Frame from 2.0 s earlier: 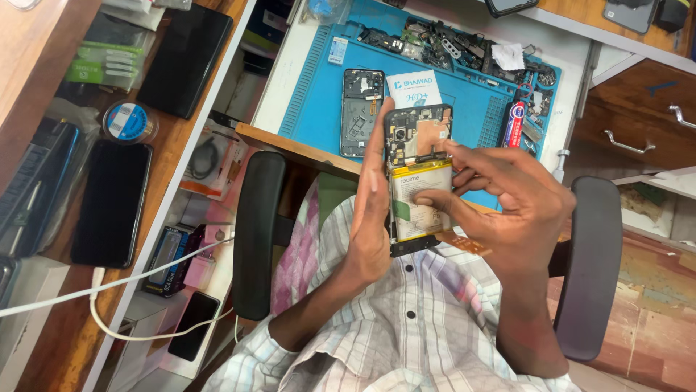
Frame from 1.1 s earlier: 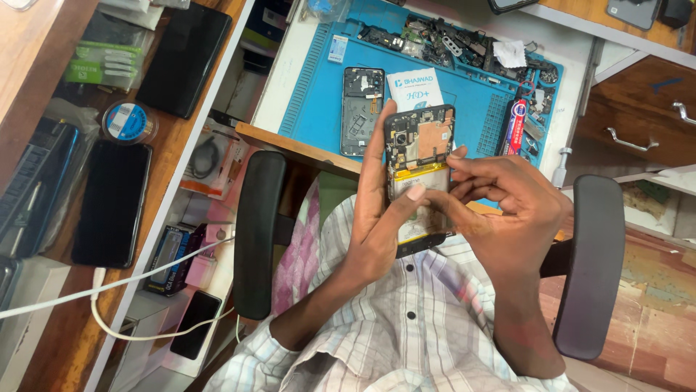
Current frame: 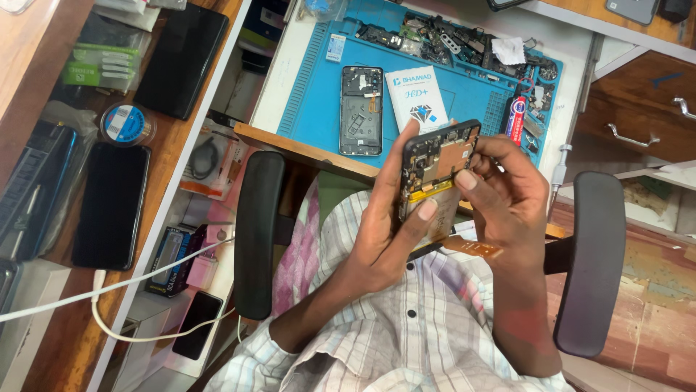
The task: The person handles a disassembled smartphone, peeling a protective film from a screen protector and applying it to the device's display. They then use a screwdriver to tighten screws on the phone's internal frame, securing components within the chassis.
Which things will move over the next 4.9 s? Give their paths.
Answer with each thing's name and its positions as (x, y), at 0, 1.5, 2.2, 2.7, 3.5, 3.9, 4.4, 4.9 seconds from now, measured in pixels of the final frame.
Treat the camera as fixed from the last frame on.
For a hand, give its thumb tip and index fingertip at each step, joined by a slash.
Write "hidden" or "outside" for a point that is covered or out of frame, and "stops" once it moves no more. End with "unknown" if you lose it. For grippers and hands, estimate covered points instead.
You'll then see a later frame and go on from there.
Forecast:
opened smartphone with battery and new display: (435, 183) (434, 181) (436, 183) (441, 183) (434, 185) (430, 185) (426, 187) (433, 206)
left hand: (429, 203)/(407, 129) (433, 212)/(401, 139) (435, 211)/(405, 142) (440, 211)/(411, 142) (436, 206)/(403, 133) (433, 203)/(399, 129) (428, 184)/(394, 113) (430, 188)/(416, 140)
right hand: (461, 177)/(468, 151) (457, 184)/(458, 127) (448, 183)/(459, 138) (448, 185)/(460, 140) (465, 175)/(453, 151) (460, 177)/(454, 152) (443, 189)/(452, 130) (445, 208)/(449, 149)

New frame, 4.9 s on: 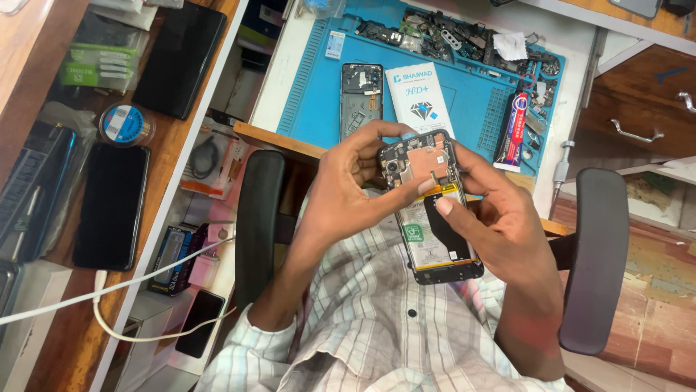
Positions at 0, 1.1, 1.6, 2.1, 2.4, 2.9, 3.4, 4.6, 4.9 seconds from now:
opened smartphone with battery and new display: (431, 205) (445, 205) (452, 210) (449, 208) (448, 208) (444, 243) (456, 253) (416, 212) (400, 200)
left hand: (426, 187)/(412, 137) (415, 176)/(408, 107) (411, 213)/(426, 201) (417, 200)/(433, 198) (408, 186)/(434, 190) (400, 257)/(425, 128) (423, 274)/(475, 173) (404, 199)/(413, 195) (386, 178)/(398, 187)
right hand: (443, 206)/(447, 146) (459, 198)/(454, 137) (468, 200)/(459, 142) (460, 197)/(451, 140) (462, 197)/(453, 141) (451, 215)/(411, 180) (457, 227)/(426, 193) (447, 233)/(416, 212) (419, 231)/(401, 217)

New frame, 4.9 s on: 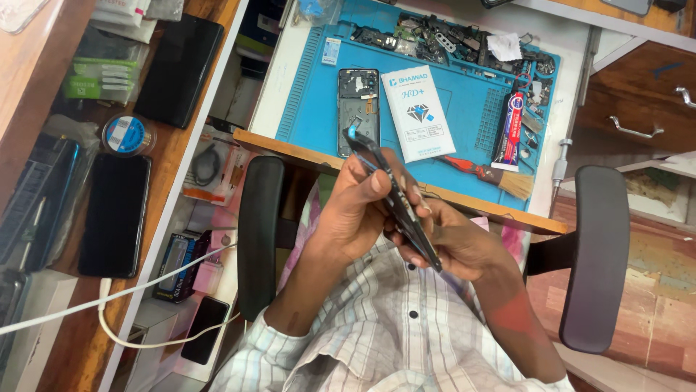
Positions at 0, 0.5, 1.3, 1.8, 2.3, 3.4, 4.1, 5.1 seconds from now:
opened smartphone with battery and new display: (394, 200) (378, 198) (385, 202) (382, 197) (382, 197) (384, 197) stops
left hand: (376, 178)/(390, 187) (349, 158)/(369, 180) (373, 160)/(380, 184) (371, 151)/(381, 174) (375, 150)/(386, 174) (406, 179)/(399, 175) (412, 184)/(407, 178) (417, 184)/(409, 179)
right hand: (414, 231)/(396, 218) (408, 221)/(383, 228) (550, 103)/(551, 91) (545, 119)/(540, 112) (530, 115)/(533, 108) (422, 208)/(420, 206) (424, 211)/(427, 208) (425, 212)/(427, 209)

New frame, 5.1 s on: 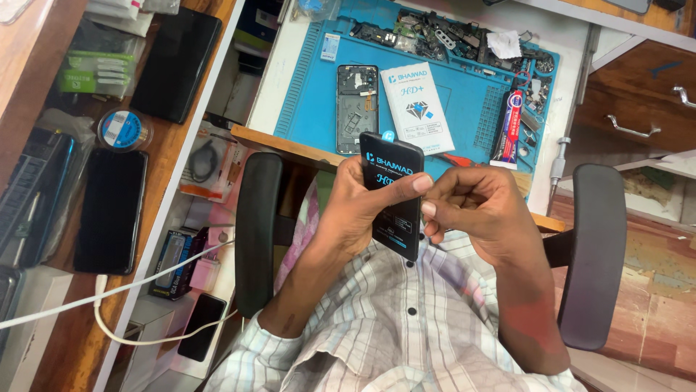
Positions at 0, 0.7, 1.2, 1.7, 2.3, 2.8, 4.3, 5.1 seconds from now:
left hand: (422, 182)/(414, 177) (421, 190)/(412, 184) (423, 191)/(415, 187) (426, 191)/(418, 188) stops

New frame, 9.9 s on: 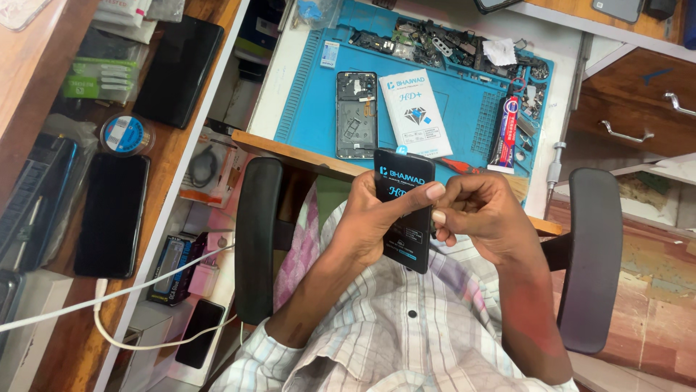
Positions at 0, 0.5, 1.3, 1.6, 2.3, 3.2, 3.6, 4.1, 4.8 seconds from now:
opened smartphone with battery and new display: (405, 210) (402, 210) (413, 226) (417, 228) (409, 223) (430, 183) (456, 165) (446, 129) (415, 105)
red-handled brush: (463, 168) (463, 176) (462, 184) (515, 161) (555, 105) stops
left hand: (434, 191)/(428, 191) (429, 188)/(422, 186) (438, 207)/(434, 203) (439, 213)/(435, 204) (431, 206)/(428, 196) (452, 152)/(441, 124) (481, 139)/(461, 94) (408, 112)/(384, 77) (414, 156)/(406, 104)
right hand: (439, 214)/(443, 214) (449, 221)/(441, 211) (469, 192)/(467, 176) (513, 174)/(518, 158) (561, 122)/(574, 116) (477, 166)/(458, 159) (445, 186)/(436, 166) (448, 148)/(445, 130) (411, 125)/(436, 84)

